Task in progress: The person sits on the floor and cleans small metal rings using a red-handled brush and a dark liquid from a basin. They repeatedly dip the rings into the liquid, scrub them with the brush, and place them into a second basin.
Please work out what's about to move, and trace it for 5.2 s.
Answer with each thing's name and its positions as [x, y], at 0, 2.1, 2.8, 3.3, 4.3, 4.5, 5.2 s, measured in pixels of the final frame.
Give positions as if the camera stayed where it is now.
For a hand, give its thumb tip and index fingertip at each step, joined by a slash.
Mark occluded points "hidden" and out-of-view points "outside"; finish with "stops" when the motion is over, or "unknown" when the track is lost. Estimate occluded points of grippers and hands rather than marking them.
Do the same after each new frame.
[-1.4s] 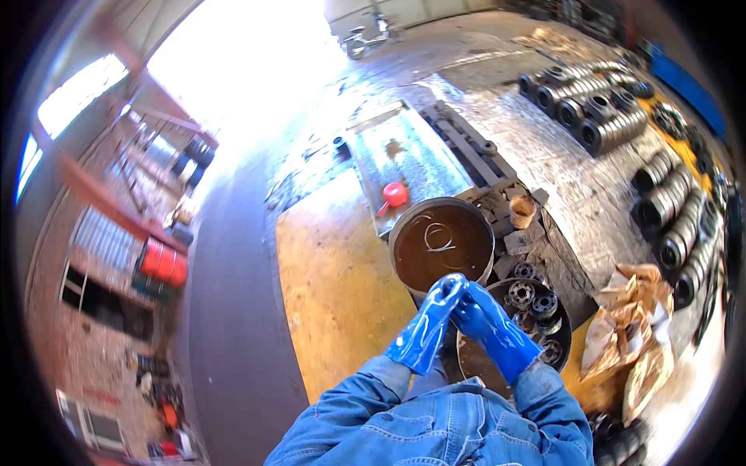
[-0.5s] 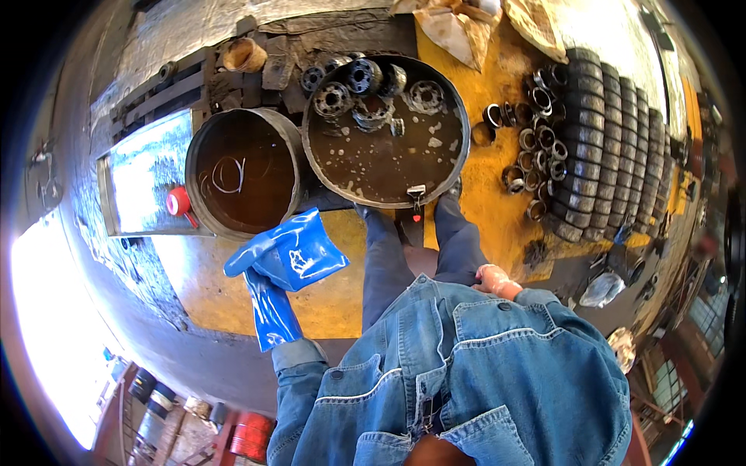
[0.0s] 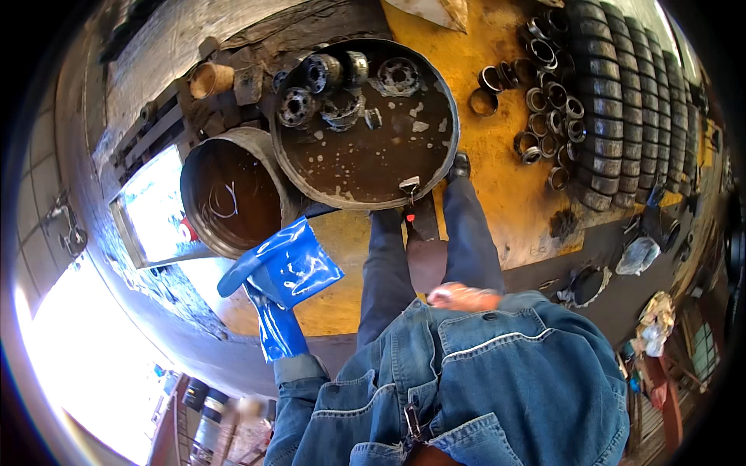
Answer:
red-handled brush: [410, 198] [410, 198] [410, 198] [410, 198] [410, 198] [404, 197] [401, 166]
left hand: [235, 263]/[247, 249] [292, 217]/[303, 211] [335, 228]/[334, 221] [342, 207]/[344, 202] [313, 190]/[319, 177] [310, 184]/[317, 172] [366, 185]/[348, 169]
right hand: [435, 306]/[428, 301] [419, 230]/[411, 221] [428, 225]/[422, 222] [418, 263]/[411, 252] [422, 213]/[407, 197] [400, 212]/[401, 202] [399, 178]/[407, 173]

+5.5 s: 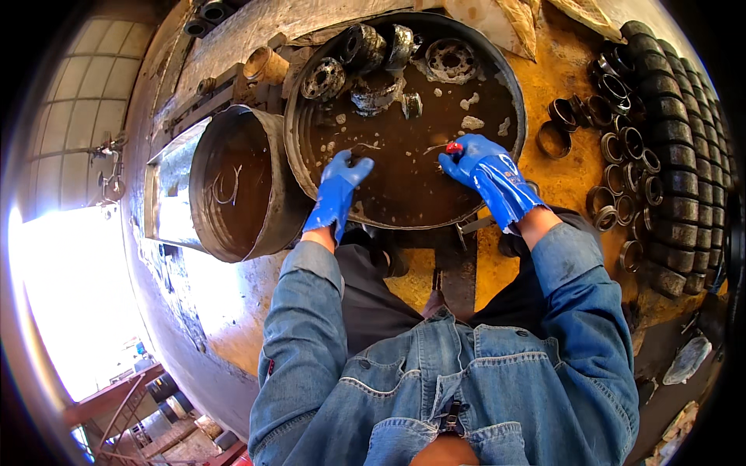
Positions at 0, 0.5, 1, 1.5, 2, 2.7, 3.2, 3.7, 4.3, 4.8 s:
red-handled brush: [451, 150] [450, 172] [436, 168] [442, 158] [411, 149] [406, 130] [424, 217] [433, 125] [426, 170] [442, 156]
metal bearing ring: hidden hidden [324, 148] [391, 168] [392, 184] [395, 173] [391, 172] [391, 177] [365, 154] [389, 174]
left hand: [368, 158]/[352, 151] [327, 141]/[318, 126] [304, 146]/[315, 137] [368, 156]/[381, 153] [371, 150]/[391, 158] [376, 152]/[387, 146] [364, 154]/[386, 153] [361, 151]/[376, 161] [330, 150]/[340, 149] [357, 155]/[376, 156]
right hand: [445, 160]/[456, 159] [450, 177]/[460, 179] [434, 177]/[443, 176] [431, 168]/[445, 165] [395, 153]/[403, 160] [396, 137]/[400, 140] [425, 220]/[416, 206] [420, 118]/[424, 127] [410, 151]/[404, 151] [426, 164]/[436, 166]

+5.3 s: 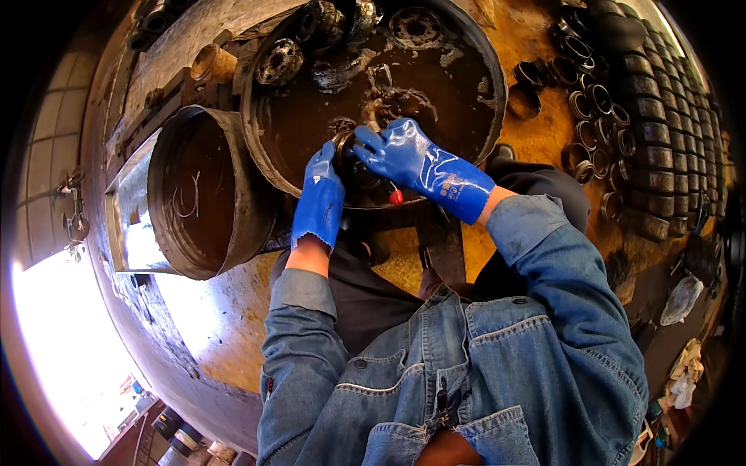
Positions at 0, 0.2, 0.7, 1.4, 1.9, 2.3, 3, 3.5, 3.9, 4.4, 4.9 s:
red-handled brush: [384, 172] [389, 143] [369, 152] [403, 124] [403, 133] [396, 133] [371, 170] [395, 135] [353, 182] [381, 149] [362, 184]
metal bearing ring: [356, 161] [364, 159] [359, 176] [373, 165] [352, 149] [344, 148] [357, 166] [361, 166] [340, 178] [346, 170] [339, 174]
left hand: [337, 151]/[338, 139] [338, 142]/[338, 134] [333, 129]/[359, 141] [363, 170]/[361, 137] [370, 148]/[336, 132] [338, 143]/[313, 144] [345, 147]/[334, 152] [354, 143]/[336, 144] [344, 145]/[332, 151] [343, 171]/[318, 157] [347, 156]/[332, 150]
right hand: [379, 156]/[364, 145] [383, 146]/[386, 137] [361, 148]/[367, 148] [392, 123]/[409, 131] [385, 132]/[369, 146] [380, 140]/[378, 160] [368, 166]/[369, 158] [368, 143]/[359, 155] [363, 188]/[367, 184] [367, 167]/[364, 176] [364, 187]/[367, 183]

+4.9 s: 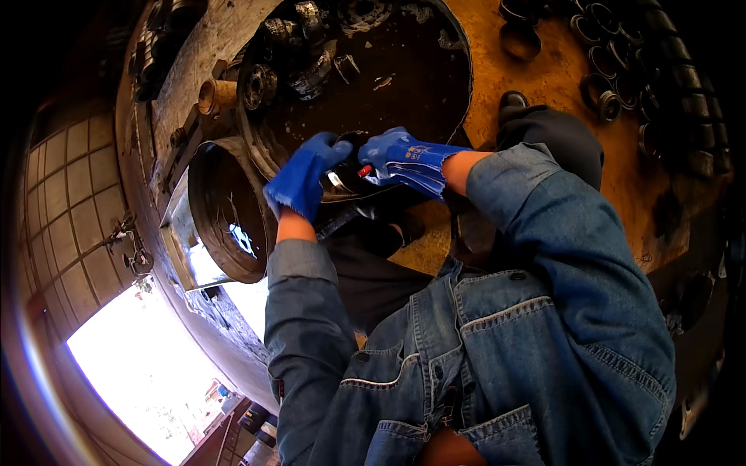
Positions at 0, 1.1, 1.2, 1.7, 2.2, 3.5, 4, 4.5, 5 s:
red-handled brush: [364, 170] [378, 131] [370, 135] [369, 136] [365, 140] [372, 88] [368, 70] [389, 84] [389, 73]
metal bearing ring: [349, 163] [353, 156] [349, 157] [351, 156] [354, 155] [334, 135] [334, 135] [329, 124] [323, 125]
left hand: [349, 146]/[339, 143] [347, 163]/[326, 151] [343, 160]/[324, 148] [349, 165]/[329, 150] [353, 156]/[348, 151] [352, 151]/[335, 139] [343, 158]/[331, 141] [343, 155]/[330, 134] [335, 150]/[318, 142]
right hand: [365, 173]/[370, 168] [365, 155]/[370, 159] [363, 157]/[369, 162] [366, 157]/[371, 158] [367, 143]/[370, 134] [357, 100]/[365, 105] [357, 71]/[372, 80] [373, 98]/[393, 93] [379, 80]/[396, 77]

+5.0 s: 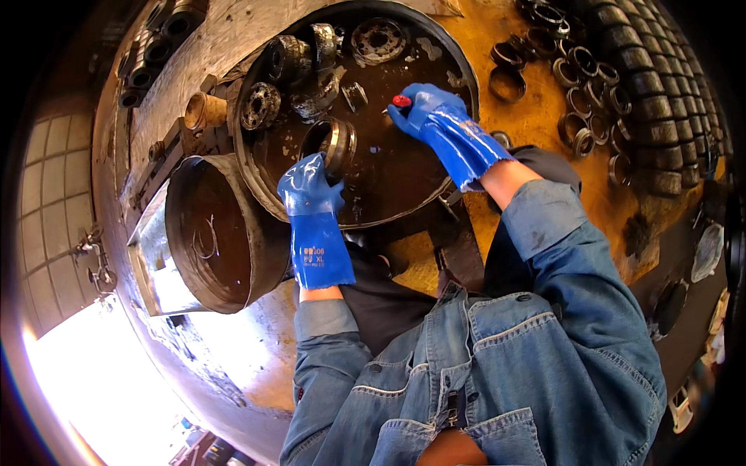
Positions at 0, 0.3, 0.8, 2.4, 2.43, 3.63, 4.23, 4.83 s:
red-handled brush: [401, 104] [403, 98] [404, 99] [386, 120] [378, 120] [405, 118] [425, 131] [423, 136]
metal bearing ring: [330, 148] [317, 149] [314, 148] [335, 157] [333, 152] hidden hidden hidden
left hand: [340, 175]/[324, 164] [330, 167]/[314, 164] [325, 164]/[312, 162] [343, 170]/[329, 153] [345, 167]/[331, 149] [300, 168]/[272, 165] [286, 153]/[285, 153] [291, 156]/[284, 156]
right hand: [392, 109]/[406, 108] [400, 105]/[410, 106] [401, 107]/[414, 111] [397, 138]/[395, 127] [397, 141]/[392, 129] [401, 126]/[410, 124] [416, 134]/[422, 133] [410, 137]/[417, 135]

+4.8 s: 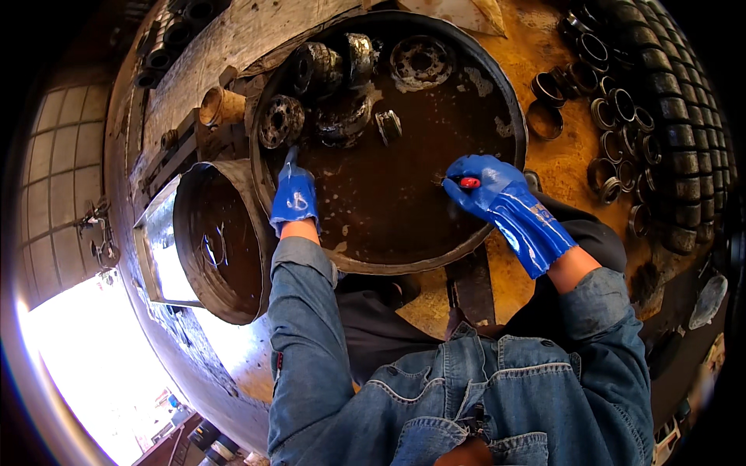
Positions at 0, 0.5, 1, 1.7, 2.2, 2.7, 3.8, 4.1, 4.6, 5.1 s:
red-handled brush: [462, 183] [455, 182] [448, 174] [447, 151] [443, 157] [423, 167] [427, 196] [395, 220] [398, 235] [419, 205]
metal bearing ring: hidden hidden [309, 178] [329, 181] [376, 192] [381, 195] [384, 209] [380, 212] [386, 222] [385, 227]
left hand: [313, 170]/[305, 169] [307, 186]/[294, 182] [292, 176]/[299, 171] [321, 191]/[319, 183] [345, 185]/[356, 181] [379, 203]/[377, 193] [376, 194]/[376, 199] [376, 202]/[359, 199] [379, 203]/[363, 208] [384, 201]/[357, 203]
right hand: [449, 184]/[455, 180] [447, 186]/[455, 183] [443, 180]/[453, 180] [439, 169]/[447, 169] [441, 159]/[444, 162] [412, 164]/[417, 177] [404, 203]/[399, 214] [395, 227]/[403, 209] [409, 237]/[406, 228] [402, 237]/[394, 234]

